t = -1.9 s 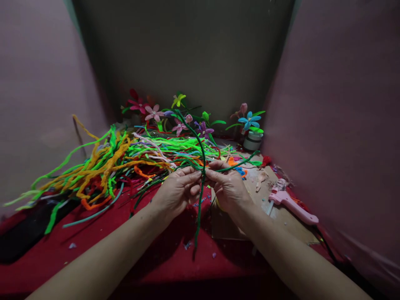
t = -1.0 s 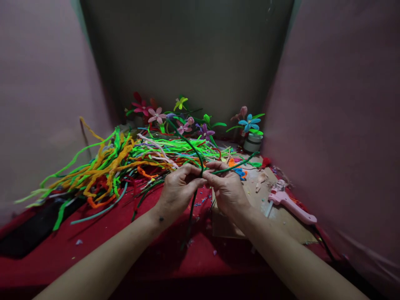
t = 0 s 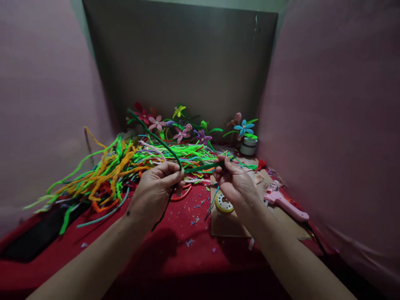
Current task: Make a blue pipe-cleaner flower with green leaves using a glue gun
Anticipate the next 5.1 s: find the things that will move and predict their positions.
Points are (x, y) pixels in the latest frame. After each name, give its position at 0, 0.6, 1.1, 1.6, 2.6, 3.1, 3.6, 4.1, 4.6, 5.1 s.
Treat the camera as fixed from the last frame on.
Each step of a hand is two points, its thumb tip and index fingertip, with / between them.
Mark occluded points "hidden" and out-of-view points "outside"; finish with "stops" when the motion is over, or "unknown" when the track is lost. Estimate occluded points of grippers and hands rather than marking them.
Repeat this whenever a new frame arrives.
dark green pipe-cleaner leaf: (186, 171) (187, 176) (187, 183) (186, 177) (182, 178) (179, 180) (177, 176) (176, 176) (184, 175) (191, 174)
left hand: (188, 173)/(180, 174) (187, 177)/(189, 181) (186, 192)/(185, 192) (186, 186)/(188, 175) (180, 177)/(179, 174) (181, 171)/(172, 164) (178, 164)/(172, 168) (171, 147)/(163, 152) (132, 123)/(127, 123) (192, 173)/(188, 174)
right hand: (224, 158)/(224, 158) (187, 181)/(184, 192) (191, 179)/(190, 185) (188, 175)/(191, 179) (185, 183)/(176, 178) (182, 186)/(177, 195) (180, 181)/(180, 193) (178, 178)/(178, 185) (186, 175)/(184, 181) (190, 177)/(193, 181)

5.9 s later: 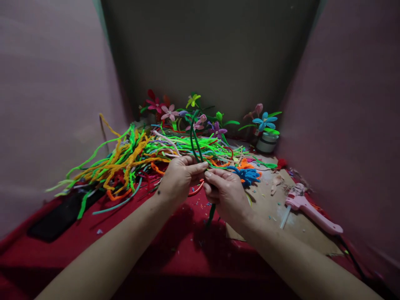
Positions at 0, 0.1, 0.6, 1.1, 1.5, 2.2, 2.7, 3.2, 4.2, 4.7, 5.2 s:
dark green pipe-cleaner leaf: (204, 169) (206, 172) (199, 178) (200, 174) (204, 173) (204, 176) (203, 179) (204, 179) (198, 186) (191, 178) (189, 177)
left hand: (212, 165)/(201, 168) (210, 165)/(198, 167) (207, 163)/(197, 168) (204, 168)/(199, 172) (204, 168)/(201, 172) (200, 174)/(208, 172) unknown
right hand: (207, 172)/(209, 182) (208, 171)/(209, 179) (198, 186)/(193, 186) (199, 172)/(201, 176) (205, 173)/(208, 176) (207, 177)/(210, 178) (204, 179)/(207, 180) (204, 184)/(209, 184) (199, 187)/(204, 190) (194, 182)/(191, 184) (190, 186)/(190, 194)

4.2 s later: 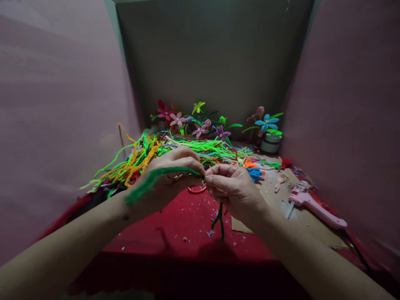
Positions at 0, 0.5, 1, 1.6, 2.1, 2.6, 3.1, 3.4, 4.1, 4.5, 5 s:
dark green pipe-cleaner leaf: (204, 178) (198, 172) (196, 172) (196, 181) (199, 178) (195, 181) (196, 183) (200, 183) (207, 186) (207, 186) (200, 181)
left hand: (203, 178)/(207, 179) (202, 167)/(194, 175) (194, 169)/(184, 176) (193, 183)/(184, 186) (198, 175)/(196, 180) (194, 174)/(191, 180) (195, 171)/(192, 176) (193, 168)/(195, 171) (197, 167)/(199, 170) (199, 168)/(201, 167) (198, 159)/(198, 164)
right hand: (205, 179)/(209, 181) (201, 176)/(198, 178) (197, 180)/(197, 187) (199, 191)/(196, 189) (199, 186)/(200, 188) (197, 172)/(196, 177) (193, 176)/(190, 182) (193, 175)/(192, 182) (195, 175)/(195, 182) (196, 179)/(198, 186) (198, 187)/(196, 194)

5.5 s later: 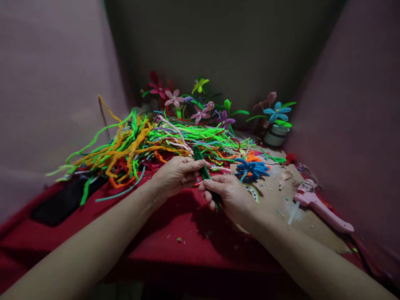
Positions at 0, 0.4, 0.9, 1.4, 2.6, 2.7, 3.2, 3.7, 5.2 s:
dark green pipe-cleaner leaf: (206, 175) (204, 174) (204, 169) (206, 185) (201, 175) (200, 174) (200, 173) (192, 175) (200, 158)
left hand: (207, 162)/(207, 168) (206, 159)/(192, 170) (197, 154)/(192, 157) (210, 185)/(213, 189) (202, 176)/(204, 180) (203, 176)/(205, 180) (203, 175)/(207, 178) (208, 176)/(209, 181) (195, 162)/(192, 145)
right hand: (202, 181)/(200, 191) (203, 183)/(200, 191) (208, 181)/(206, 191) (209, 191)/(210, 199) (215, 177)/(215, 179) (214, 177)/(211, 182) (210, 177)/(211, 176) (217, 178)/(212, 186) (211, 176)/(210, 180)

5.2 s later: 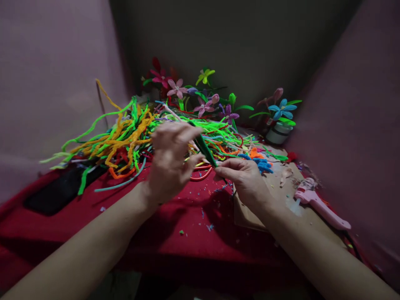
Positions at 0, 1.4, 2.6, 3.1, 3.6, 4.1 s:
dark green pipe-cleaner leaf: (206, 151) (200, 153) (201, 163) (201, 166) (277, 134) (266, 149)
left hand: (201, 155)/(200, 136) (215, 168)/(214, 167) (203, 146)/(201, 155) (203, 146)/(202, 146) (199, 147)/(199, 150) (201, 153)/(201, 157)
right hand: (216, 170)/(215, 174) (212, 170)/(210, 179) (209, 178)/(214, 189) (211, 183)/(216, 193) (275, 149)/(272, 147) (272, 161)/(270, 156)

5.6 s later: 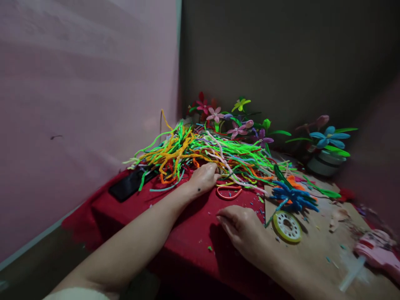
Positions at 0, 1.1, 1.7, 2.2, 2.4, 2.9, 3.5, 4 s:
single dark green pipe cleaner: hidden (181, 147) (222, 124) (233, 181) (247, 181) (259, 194) (254, 201) (229, 228)
left hand: (218, 173)/(218, 175) (170, 148)/(177, 145) (182, 156)/(182, 155) (236, 186)/(234, 198) (234, 197)/(229, 208) (235, 217)/(226, 228) (203, 283)/outside (228, 174)/(229, 176)
right hand: (222, 217)/(216, 223) (182, 151)/(180, 147) (228, 119)/(235, 107) (238, 169)/(243, 171) (262, 159)/(267, 165) (283, 157)/(287, 161) (294, 159)/(298, 159) (259, 175)/(262, 175)

